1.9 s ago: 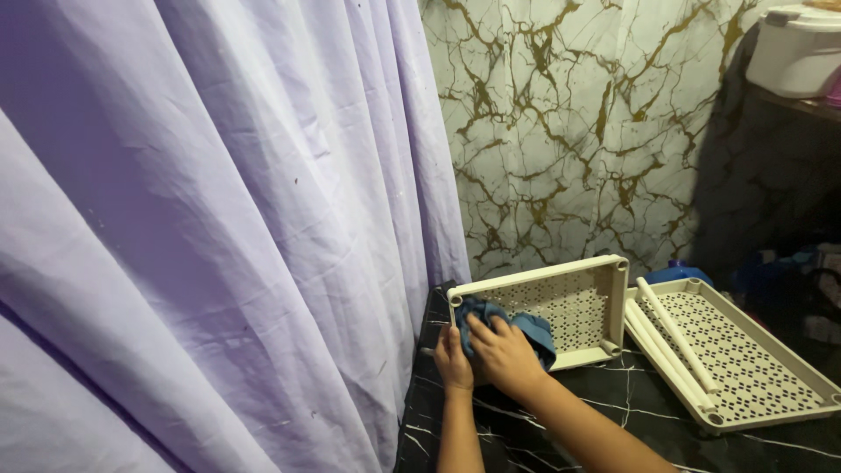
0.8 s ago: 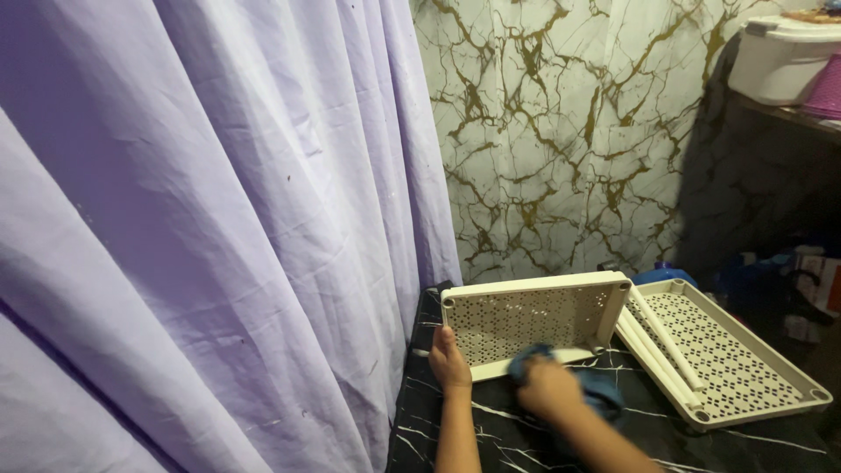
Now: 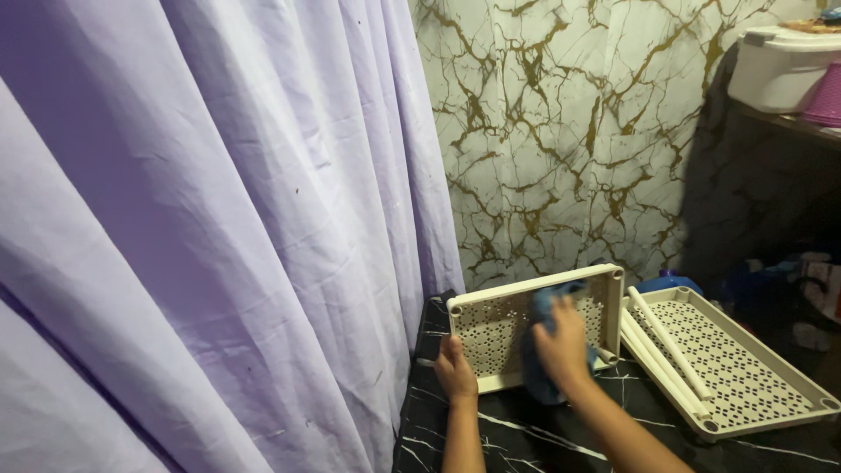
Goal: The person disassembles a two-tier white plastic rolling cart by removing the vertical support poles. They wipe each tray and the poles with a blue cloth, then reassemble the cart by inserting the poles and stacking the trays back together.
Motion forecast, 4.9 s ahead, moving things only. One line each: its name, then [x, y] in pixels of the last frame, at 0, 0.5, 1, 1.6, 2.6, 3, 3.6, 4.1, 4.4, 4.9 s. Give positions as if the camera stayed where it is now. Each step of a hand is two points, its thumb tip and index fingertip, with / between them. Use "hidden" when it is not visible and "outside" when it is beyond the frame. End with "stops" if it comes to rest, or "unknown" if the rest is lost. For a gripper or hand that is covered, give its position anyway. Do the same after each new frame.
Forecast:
white perforated tray with wheels: [534, 330] [534, 330] [531, 335] [527, 292] [522, 354] [541, 321] [528, 332] [545, 330] [538, 335] [528, 337]
blue cloth: [549, 342] [584, 348] [652, 348] [591, 353] [564, 303] [507, 319] [534, 375] [522, 352] [530, 395] [548, 315]
left hand: [454, 337]/[463, 339] [453, 339]/[460, 340] [435, 337]/[445, 334] [534, 317]/[533, 283] [473, 319]/[488, 317] [465, 315]/[474, 328] [475, 318]/[487, 327] [483, 319]/[495, 329] [489, 318]/[501, 329] [488, 316]/[503, 320]
right hand: [538, 325]/[554, 296] [577, 337]/[587, 303] [636, 295]/[645, 289] [566, 379]/[604, 342] [560, 314]/[560, 279] [503, 356]/[500, 314] [533, 352]/[552, 332] [515, 376]/[529, 344] [541, 364]/[539, 360] [547, 295]/[557, 273]

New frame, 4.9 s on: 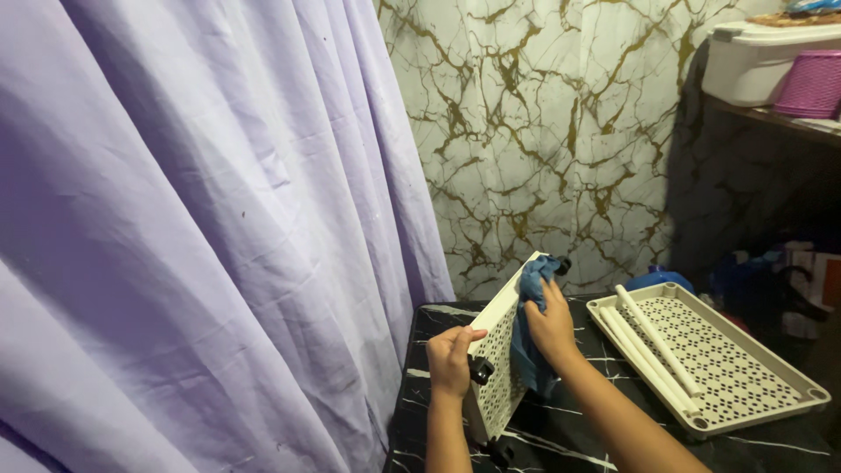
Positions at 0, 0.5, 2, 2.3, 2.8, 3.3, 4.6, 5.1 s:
white perforated tray with wheels: [510, 347] [500, 307] [496, 320] [501, 314] [505, 291] [510, 304] [528, 318] [524, 345]
blue cloth: [534, 322] [507, 378] [521, 408] [518, 395] [531, 307] [553, 399] [533, 301] [523, 316]
left hand: [468, 328]/[484, 330] [458, 322]/[475, 321] [482, 324]/[467, 303] [487, 332]/[484, 323] [477, 372]/[474, 332] [492, 376]/[489, 354] [495, 383]/[498, 356] [476, 318]/[466, 308]
right hand: [531, 301]/[541, 278] [512, 360]/[509, 336] [523, 415]/[504, 381] [518, 383]/[506, 343] [534, 298]/[529, 258] [534, 382]/[529, 354] [514, 282]/[503, 232] [506, 328]/[495, 276]

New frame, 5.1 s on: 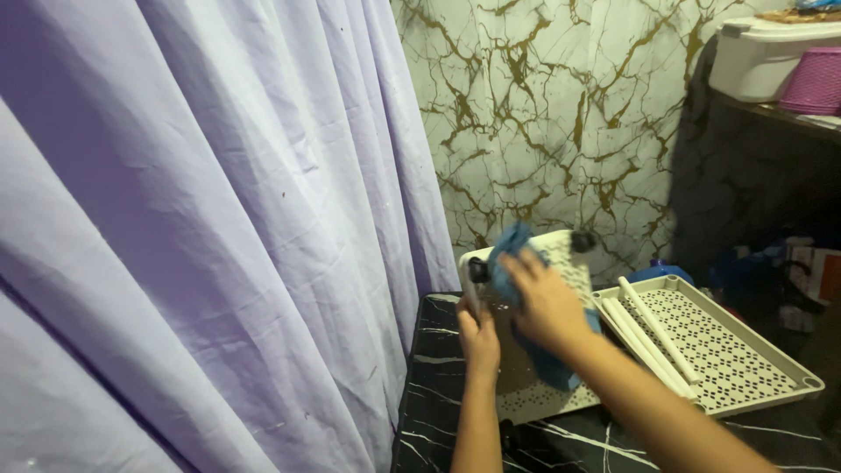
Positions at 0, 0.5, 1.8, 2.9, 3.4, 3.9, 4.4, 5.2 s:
white perforated tray with wheels: [531, 328] [528, 323] [529, 322] [529, 309] [536, 301] [534, 349] [518, 346] [479, 260]
blue cloth: [532, 300] [534, 323] [532, 294] [523, 324] [520, 326] [566, 330] [536, 333] [637, 434]
left hand: [485, 302]/[475, 293] [483, 305]/[474, 292] [484, 307]/[479, 295] [482, 307]/[476, 292] [505, 311]/[458, 267] [472, 306]/[453, 279] [474, 306]/[452, 279] [487, 306]/[459, 279]
right hand: [515, 310]/[506, 261] [530, 333]/[522, 281] [525, 297]/[525, 242] [507, 292]/[488, 255] [511, 311]/[493, 265] [542, 288]/[546, 246] [523, 323]/[528, 260] [609, 410]/[601, 385]

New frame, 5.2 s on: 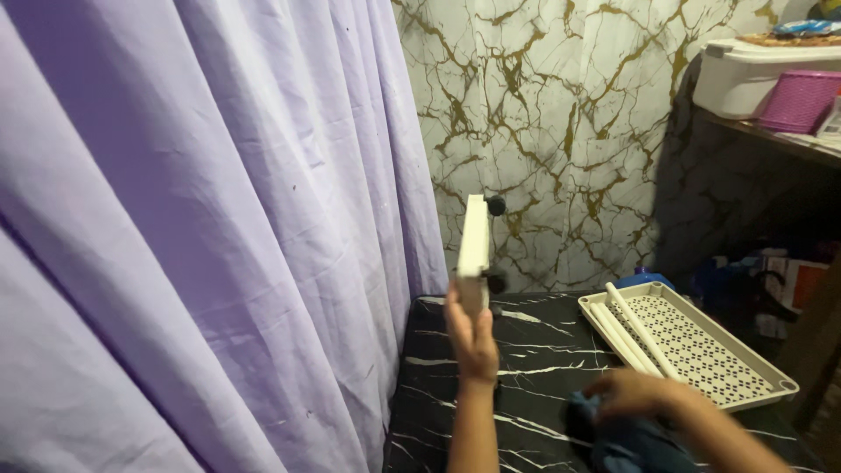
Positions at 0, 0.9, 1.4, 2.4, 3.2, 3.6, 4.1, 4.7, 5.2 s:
white perforated tray with wheels: [474, 263] [517, 333] [524, 335] [518, 330] [520, 327] [518, 329] [516, 326] [538, 333] [537, 332]
blue cloth: [628, 436] [630, 433] [693, 444] [678, 428] stops
white plastic pole: [643, 332] [648, 311] [650, 260] [611, 280] [618, 291] [616, 293] [630, 299] stops
white plastic pole: [631, 343] [631, 343] [631, 343] hidden hidden hidden [630, 344] [689, 274] [728, 173]
left hand: [483, 309]/[456, 281] [578, 378]/[600, 364] outside [550, 367]/[543, 362] [542, 367]/[543, 357] [530, 364]/[524, 369] [527, 360]/[523, 366] [558, 368]/[549, 362] [500, 363]/[485, 332]
right hand: [601, 413]/[592, 388] [649, 351]/[656, 346] [614, 300]/[620, 294] [595, 301]/[595, 297] [592, 296]/[590, 313] [589, 298]/[589, 319] [625, 345]/[638, 338] [682, 282]/[691, 279] [704, 175]/[703, 195]

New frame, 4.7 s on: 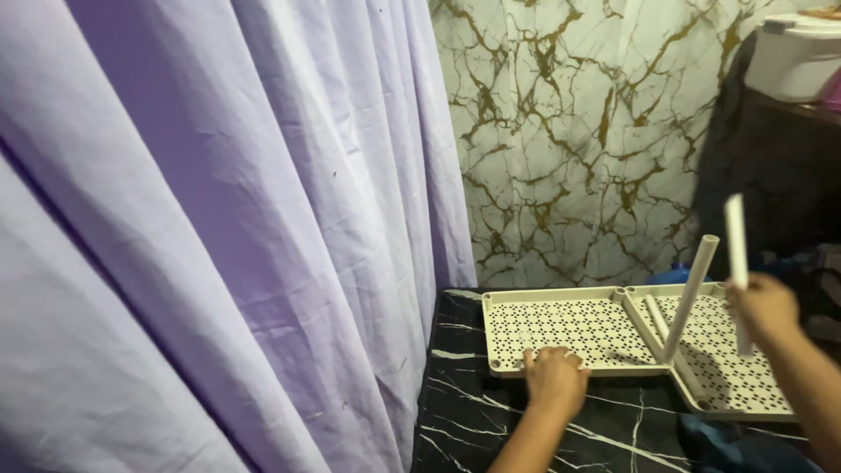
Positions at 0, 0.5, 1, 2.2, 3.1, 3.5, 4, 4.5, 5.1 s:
white perforated tray with wheels: [568, 332] [567, 331] [571, 331] [574, 332] [557, 337] [563, 332] [556, 331] [552, 328] [549, 326]
blue cloth: [736, 444] [736, 444] [736, 444] [736, 444] [747, 468] [748, 427] [683, 306] [657, 335] [648, 369]
white plastic pole: [689, 300] [689, 300] [689, 300] [689, 300] [689, 300] [689, 300] [680, 292] [673, 286] [656, 295]
white plastic pole: [738, 276] [803, 165] [527, 279] [495, 311] [474, 312] [476, 299] [483, 306] [477, 301] [475, 300]
left hand: [589, 370]/[579, 363] [527, 362]/[511, 330] [504, 377]/[499, 351] [501, 379]/[498, 360] [486, 377]/[482, 355] [501, 333]/[482, 316] [490, 301]/[491, 305] [483, 298]/[486, 303] [481, 296]/[483, 302]
right hand: [727, 284]/[737, 281] [767, 168]/[764, 190] [502, 275]/[507, 289] [476, 308]/[480, 323] [715, 455]/[708, 445] [727, 382]/[718, 369] [688, 241]/[706, 229] [647, 275]/[669, 264] [626, 326]/[648, 323]

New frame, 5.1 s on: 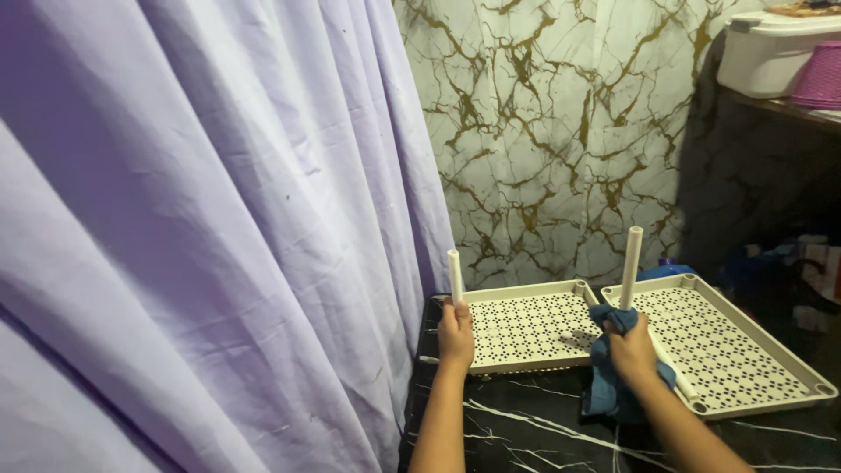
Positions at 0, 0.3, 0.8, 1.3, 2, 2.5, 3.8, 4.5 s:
white perforated tray with wheels: [531, 327] [534, 329] [532, 332] [524, 334] [562, 347] [549, 335] [553, 331] [556, 327]
blue cloth: [620, 365] [621, 335] [621, 356] [622, 383] [599, 424] [594, 413] [584, 401] [543, 369]
white plastic pole: [628, 292] [634, 291] [632, 300] [600, 330] [521, 348] [504, 335] [505, 338] [508, 332]
white plastic pole: [459, 305] [462, 304] [460, 308] [434, 285] [476, 251] [478, 238] [495, 237] [495, 237]
left hand: [463, 301]/[466, 306] [465, 304]/[467, 304] [464, 303]/[467, 306] [453, 327]/[426, 296] [520, 301]/[541, 320] [513, 308]/[519, 315] [516, 354]/[520, 364] [518, 352]/[522, 369]
right hand: [608, 321]/[630, 317] [620, 268]/[642, 256] [614, 300]/[645, 294] [588, 360]/[613, 331] [546, 415]/[554, 373] [525, 403]/[527, 382] [521, 378]/[519, 372] [512, 324]/[516, 314]

